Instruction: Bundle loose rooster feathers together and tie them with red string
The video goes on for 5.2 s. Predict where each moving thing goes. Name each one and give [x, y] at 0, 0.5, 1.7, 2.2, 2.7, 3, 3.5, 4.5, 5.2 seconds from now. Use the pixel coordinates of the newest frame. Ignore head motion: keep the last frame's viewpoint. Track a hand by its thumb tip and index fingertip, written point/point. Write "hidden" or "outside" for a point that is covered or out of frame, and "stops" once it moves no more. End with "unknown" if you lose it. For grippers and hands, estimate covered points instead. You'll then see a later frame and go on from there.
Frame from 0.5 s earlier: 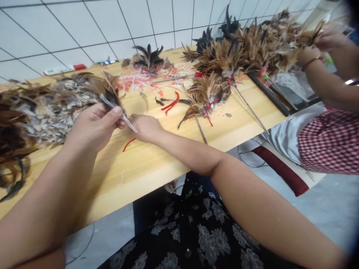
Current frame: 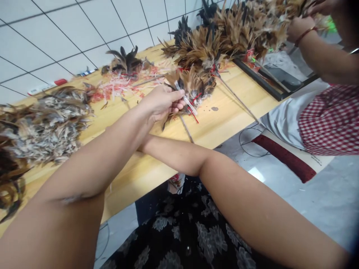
feather bundle tied with white string: [179, 88] [189, 92] [189, 92] [189, 92] hidden hidden hidden hidden hidden
small tuft of brown and black feathers: hidden hidden hidden [77, 94] [85, 123] [89, 124] [96, 123] hidden hidden
left hand: [187, 91]/[184, 96] [126, 84]/[126, 85] [86, 104]/[82, 107] [98, 106]/[90, 110] [103, 129]/[92, 138] [105, 128]/[94, 138] [113, 133]/[103, 136] [111, 135]/[107, 135] [37, 134]/[25, 139]

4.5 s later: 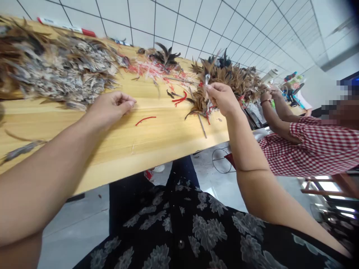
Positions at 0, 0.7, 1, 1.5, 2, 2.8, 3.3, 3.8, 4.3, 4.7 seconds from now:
bunch of light brown feathers: hidden hidden hidden hidden [100, 85] [120, 85] [107, 82] [117, 90] [125, 86] [127, 84]
left hand: [132, 106]/[132, 104] [55, 68]/[52, 67] [67, 78]/[71, 82] [86, 115]/[72, 120] [98, 97]/[95, 98] [133, 98]/[124, 102] [129, 94]/[110, 99] unknown

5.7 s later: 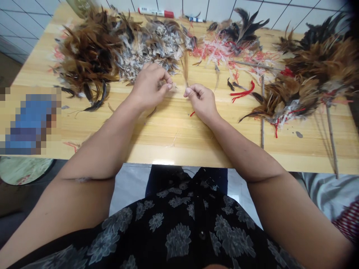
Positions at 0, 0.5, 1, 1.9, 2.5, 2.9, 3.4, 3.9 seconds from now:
bunch of light brown feathers: [186, 74] [187, 73] [182, 76] [184, 77] [172, 71] [176, 73] [177, 74] [178, 75]
left hand: [173, 88]/[168, 85] [183, 92]/[175, 88] [179, 94]/[177, 91] [189, 89]/[175, 90] [183, 77]/[172, 85] [186, 81]/[175, 87] [187, 82]/[175, 87] [188, 86]/[173, 89]
right hand: [177, 83]/[181, 97] [178, 83]/[180, 95] [172, 88]/[178, 98] [167, 88]/[179, 102] [165, 89]/[180, 100] [165, 90]/[179, 98] [168, 90]/[182, 97] [172, 87]/[178, 96]

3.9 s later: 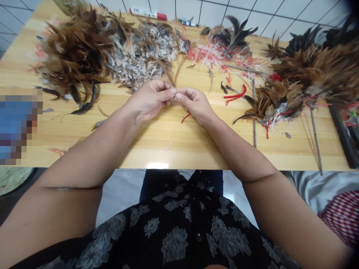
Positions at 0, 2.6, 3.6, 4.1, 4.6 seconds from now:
bunch of light brown feathers: [173, 78] [229, 47] [178, 83] [177, 78] [172, 80]
left hand: [183, 89]/[168, 92] [199, 65]/[186, 62] [180, 91]/[167, 90] [185, 91]/[172, 96] [186, 97]/[169, 99]
right hand: [166, 89]/[173, 99] [213, 61]/[207, 70] [166, 95]/[173, 104] [165, 94]/[175, 105] [165, 98]/[175, 108]

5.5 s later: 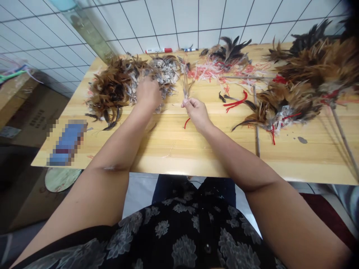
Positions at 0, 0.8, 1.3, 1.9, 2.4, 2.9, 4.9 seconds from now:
bunch of light brown feathers: [186, 86] [187, 87] [183, 93] [179, 96] [183, 91] [182, 91] [184, 96]
left hand: [172, 86]/[154, 89] [173, 101]/[168, 99] [183, 99]/[166, 103] [174, 98]/[164, 99] [168, 92]/[154, 94] [173, 100]/[164, 102] [182, 107]/[176, 109]
right hand: [171, 94]/[182, 107] [175, 91]/[182, 106] [170, 97]/[177, 110] [170, 105]/[178, 114] [176, 101]/[180, 111] [173, 99]/[182, 111] [168, 108]/[183, 113]

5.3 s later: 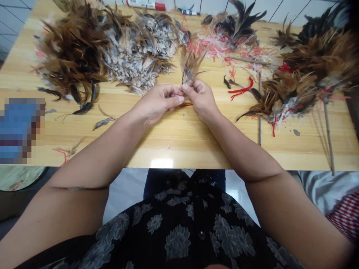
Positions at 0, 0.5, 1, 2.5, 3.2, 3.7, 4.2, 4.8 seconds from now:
bunch of light brown feathers: [189, 70] [200, 66] [192, 68] [188, 69] [188, 70] [182, 75] [185, 72] [181, 74]
left hand: [188, 99]/[177, 98] [173, 102]/[172, 102] [167, 86]/[161, 75] [160, 101]/[160, 98] [175, 76]/[162, 76] [187, 86]/[171, 86] [183, 95]/[169, 85] [176, 90]/[168, 85]
right hand: [167, 77]/[181, 90] [178, 63]/[187, 83] [177, 76]/[183, 87] [173, 79]/[184, 91] [169, 79]/[181, 92] unknown

